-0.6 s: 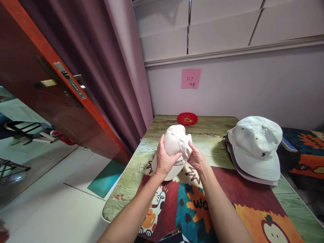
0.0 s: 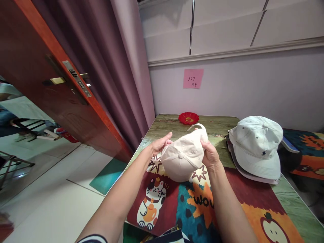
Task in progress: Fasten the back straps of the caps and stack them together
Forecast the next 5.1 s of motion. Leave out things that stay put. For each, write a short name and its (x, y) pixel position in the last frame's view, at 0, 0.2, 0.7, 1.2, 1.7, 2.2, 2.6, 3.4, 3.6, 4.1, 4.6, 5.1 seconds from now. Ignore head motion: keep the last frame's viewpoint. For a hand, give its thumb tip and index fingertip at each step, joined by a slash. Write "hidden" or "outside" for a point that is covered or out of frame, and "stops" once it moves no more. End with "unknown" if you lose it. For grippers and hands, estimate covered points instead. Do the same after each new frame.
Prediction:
beige baseball cap: (182, 157) (185, 157) (190, 151) (194, 138) (187, 153) (186, 155) (186, 155) stops
left hand: (171, 132)/(175, 145) (177, 141)/(178, 147) (180, 136)/(178, 139) (190, 122)/(190, 121) (180, 151)/(177, 142) (179, 150)/(181, 145) (181, 148)/(183, 143) (184, 152)/(184, 147) (185, 152)/(187, 148) stops
right hand: (198, 141)/(194, 134) (203, 138)/(199, 130) (211, 140)/(210, 133) (220, 134)/(223, 132) (203, 140)/(203, 137) (200, 137)/(198, 140) (189, 144)/(191, 150) (186, 150)/(189, 155) (186, 151)/(189, 155) (190, 151)/(190, 152) (187, 151)/(189, 148) (186, 151)/(188, 155)

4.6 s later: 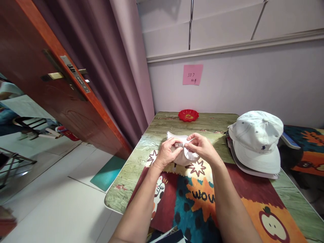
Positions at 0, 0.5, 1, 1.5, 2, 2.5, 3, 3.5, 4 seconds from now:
left hand: (182, 148)/(183, 145) (182, 148)/(183, 145) (182, 148)/(183, 144) (182, 145)/(182, 146) (182, 145)/(181, 146) (182, 145)/(180, 147) (180, 143)/(176, 144) (169, 147)/(168, 146) (167, 127)/(171, 126)
right hand: (185, 145)/(187, 143) (184, 145)/(187, 150) (186, 146)/(188, 150) (183, 146)/(187, 150) (184, 146)/(187, 150) (183, 146)/(187, 150) (193, 150)/(190, 147) (192, 149)/(190, 147) (205, 131)/(199, 127)

